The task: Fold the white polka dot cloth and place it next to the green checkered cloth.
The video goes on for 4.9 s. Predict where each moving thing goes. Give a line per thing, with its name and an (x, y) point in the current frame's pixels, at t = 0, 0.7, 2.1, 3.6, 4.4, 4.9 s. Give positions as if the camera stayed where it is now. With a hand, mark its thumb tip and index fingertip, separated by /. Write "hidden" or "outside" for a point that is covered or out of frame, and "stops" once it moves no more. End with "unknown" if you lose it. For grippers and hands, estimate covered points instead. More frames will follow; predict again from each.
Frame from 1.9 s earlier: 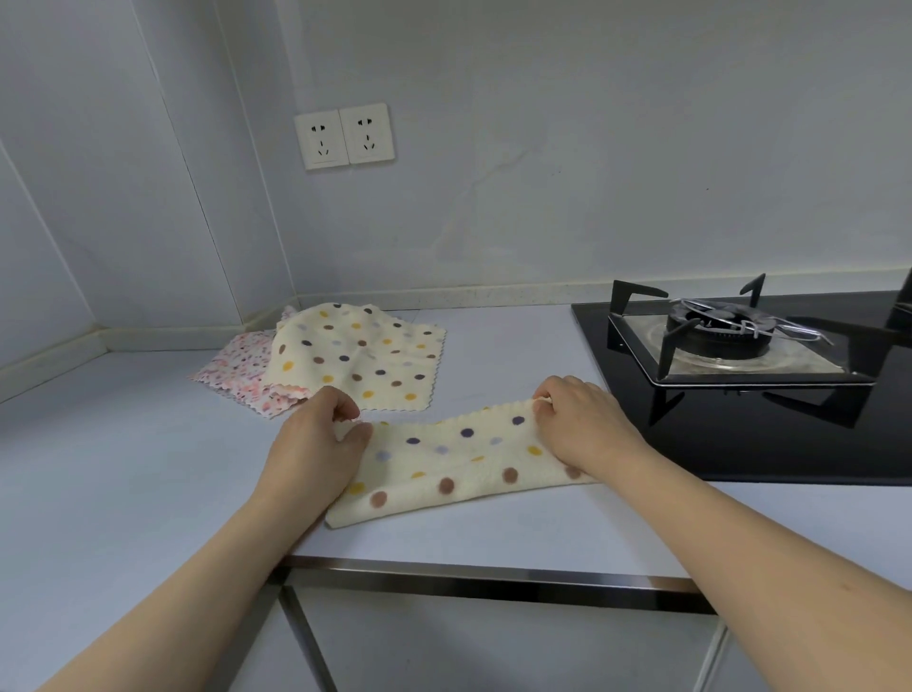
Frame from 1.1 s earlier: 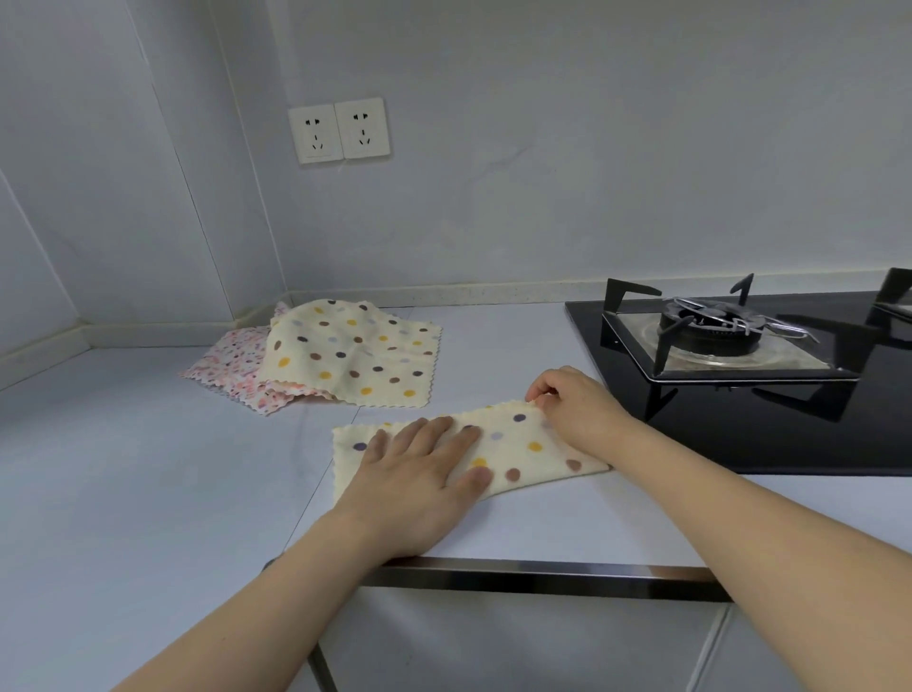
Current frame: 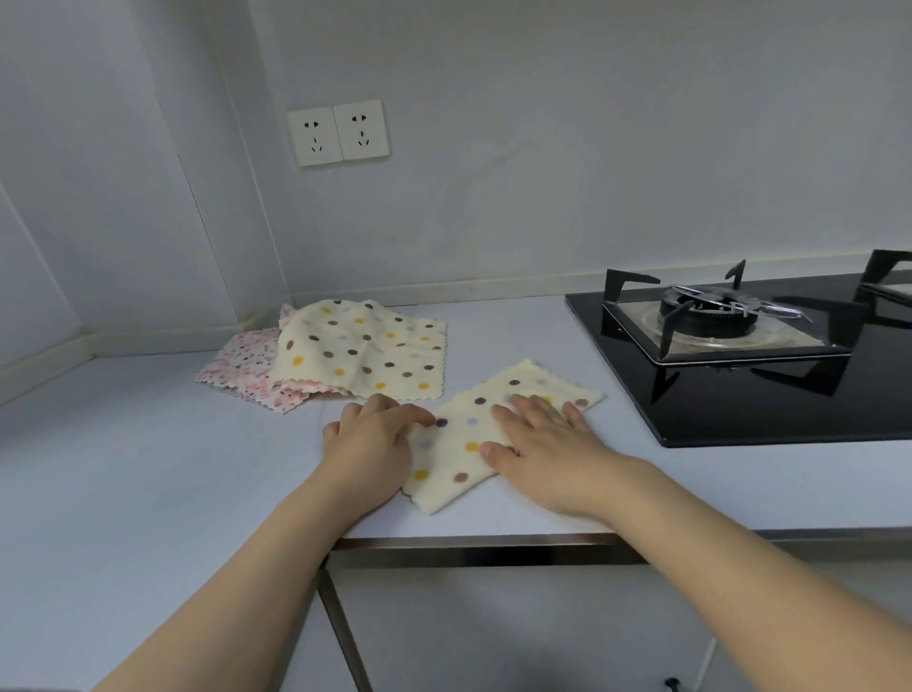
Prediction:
white polka dot cloth: (482, 428) (487, 426) (505, 426) (513, 415) (509, 407) (501, 416)
left hand: (389, 424)/(437, 410) (413, 451)/(445, 433) (463, 492)/(469, 446) (521, 379)/(492, 378) (534, 406)/(513, 425) (538, 432)/(494, 386)
right hand: (490, 443)/(491, 404) (479, 509)/(480, 466) (520, 440)/(517, 448) (534, 392)/(538, 390) (527, 390)/(521, 375) (526, 366)/(541, 383)

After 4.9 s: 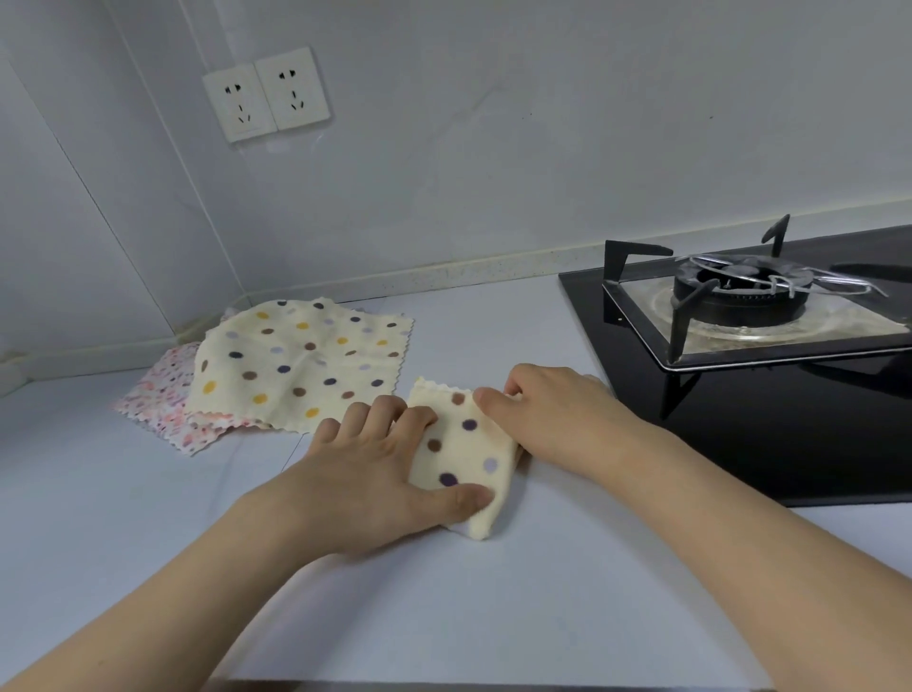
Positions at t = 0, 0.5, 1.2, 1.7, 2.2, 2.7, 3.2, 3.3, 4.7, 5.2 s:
white polka dot cloth: (449, 457) (436, 437) (455, 406) (523, 446) (537, 342) (782, 131) outside outside outside outside
left hand: (483, 494)/(446, 411) (404, 362)/(413, 389) (399, 365)/(402, 387) (425, 395)/(435, 437) (449, 286)/(467, 319) (656, 18)/(671, 60) outside outside outside outside
right hand: (483, 386)/(508, 404) (471, 365)/(481, 363) (511, 332)/(505, 351) (604, 338)/(592, 374) (580, 249)/(578, 282) outside/(830, 50) outside outside outside outside

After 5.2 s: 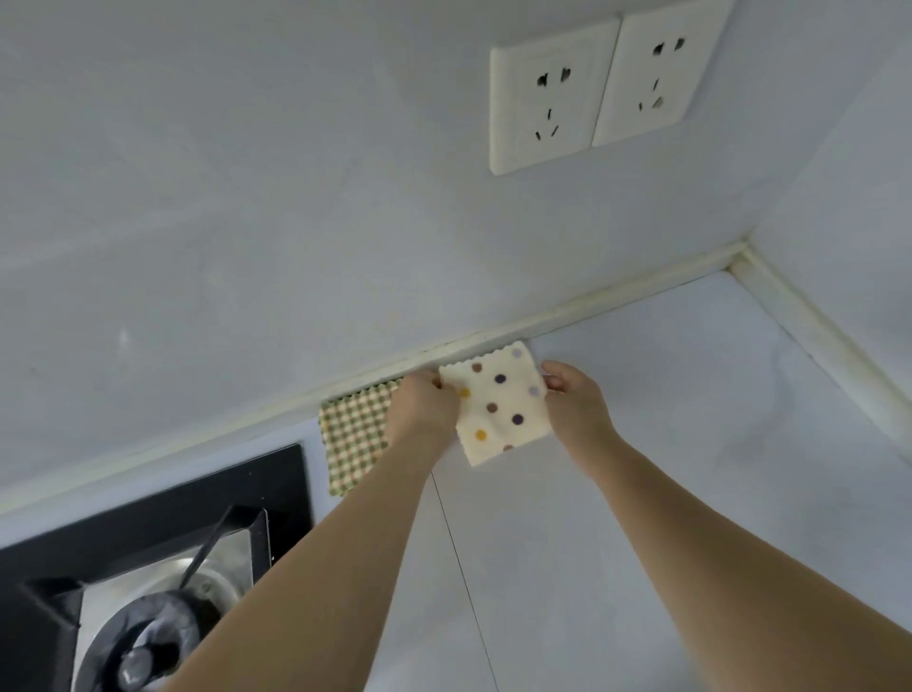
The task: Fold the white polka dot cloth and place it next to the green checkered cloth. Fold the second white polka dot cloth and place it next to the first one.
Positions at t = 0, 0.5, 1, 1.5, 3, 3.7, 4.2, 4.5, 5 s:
white polka dot cloth: (497, 402) (497, 410) (492, 422) (492, 422) hidden hidden hidden hidden hidden
left hand: (433, 393)/(447, 401) (423, 441)/(426, 424) (200, 649)/(201, 582) outside outside outside unknown
right hand: (553, 397)/(531, 373) (535, 452)/(534, 410) (321, 633)/(318, 565) outside outside outside unknown

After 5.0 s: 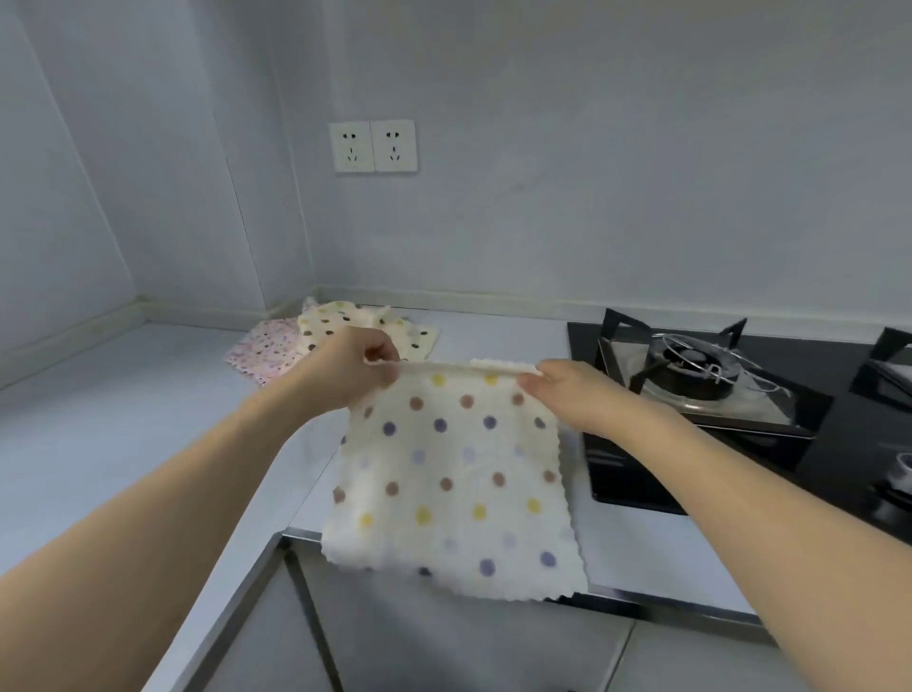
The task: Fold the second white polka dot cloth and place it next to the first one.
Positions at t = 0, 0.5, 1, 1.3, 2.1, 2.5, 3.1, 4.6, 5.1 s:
white polka dot cloth: (453, 478) (438, 456) (427, 514) (421, 516) (429, 530) (429, 536) (422, 528) (437, 477) (426, 478)
left hand: (392, 365)/(394, 372) (382, 413)/(395, 413) (366, 498)/(383, 499) (383, 517)/(388, 513) (389, 511)/(384, 497) (384, 506)/(367, 510) (345, 427)/(330, 409) (433, 464)/(436, 426) (431, 461)/(426, 422)
right hand: (522, 373)/(541, 402) (528, 408)/(515, 412) (531, 478)/(514, 461) (522, 491)/(506, 457) (518, 481)/(521, 487) (522, 478)/(523, 483) (532, 406)/(525, 426) (491, 442)/(485, 423) (466, 452)/(476, 417)

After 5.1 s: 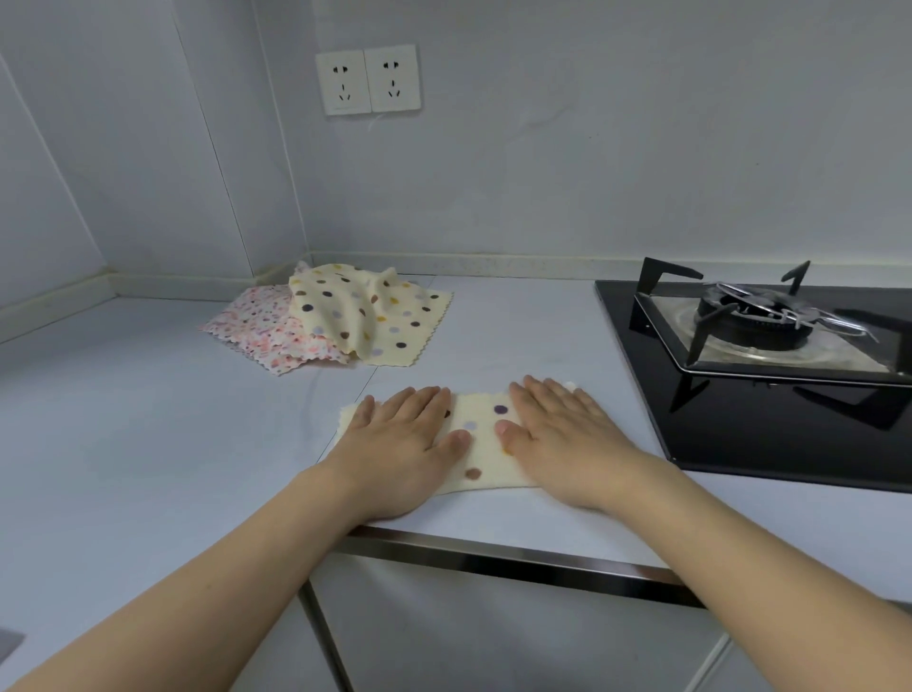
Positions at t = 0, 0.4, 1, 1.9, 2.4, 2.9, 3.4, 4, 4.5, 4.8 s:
white polka dot cloth: (470, 439) (463, 441) (466, 419) (449, 445) (470, 515) (471, 445) (473, 448) (484, 451) (499, 444) (508, 428)
left hand: (461, 429)/(449, 385) (427, 418)/(418, 380) (382, 406)/(411, 384) (370, 478)/(381, 437) (396, 517)/(397, 524) (441, 400)/(413, 417) (441, 397)/(430, 377) (532, 477)/(479, 452) (551, 457)/(496, 435) (534, 464)/(493, 447)
right hand: (503, 416)/(510, 378) (509, 407)/(529, 363) (502, 389)/(502, 329) (422, 560)/(441, 498) (510, 501)/(531, 526) (535, 403)/(545, 417) (530, 406)/(517, 400) (534, 383)/(549, 411) (536, 383)/(537, 389) (548, 391)/(544, 378)

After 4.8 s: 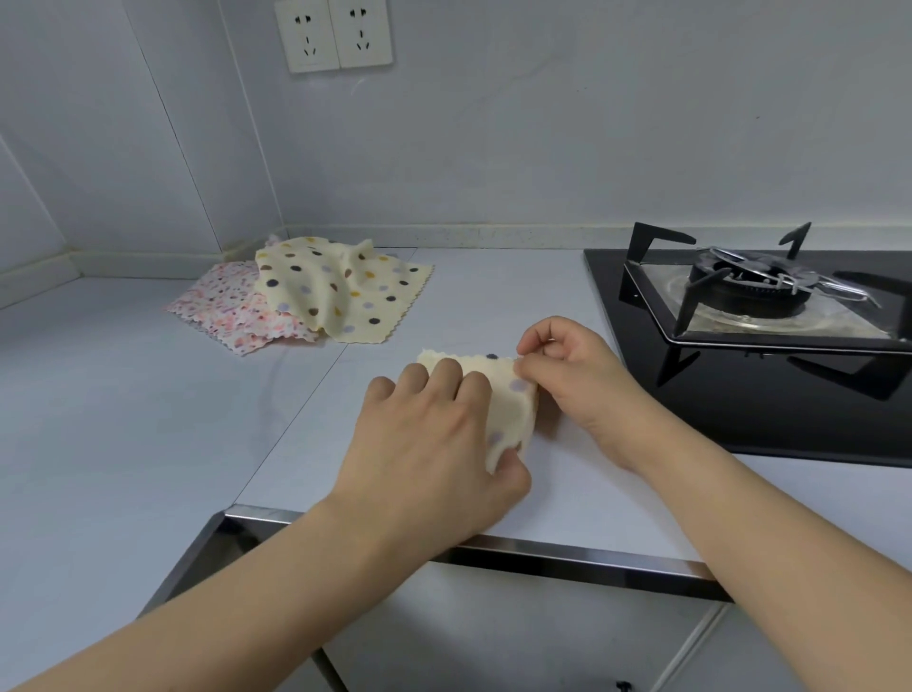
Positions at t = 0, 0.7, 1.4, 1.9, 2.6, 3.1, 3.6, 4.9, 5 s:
white polka dot cloth: (477, 407) (448, 386) (440, 381) (452, 385) (458, 386) (508, 379) (493, 356) outside outside
left hand: (501, 445)/(459, 427) (426, 422)/(410, 408) (414, 411)/(410, 410) (452, 395)/(441, 359) (435, 347)/(420, 354) (505, 313)/(509, 339) (473, 304)/(473, 312) outside outside
right hand: (523, 367)/(517, 352) (495, 395)/(470, 356) (484, 375)/(464, 381) (499, 400)/(504, 378) (518, 362)/(524, 337) (578, 334)/(588, 285) (568, 311)/(547, 323) outside outside

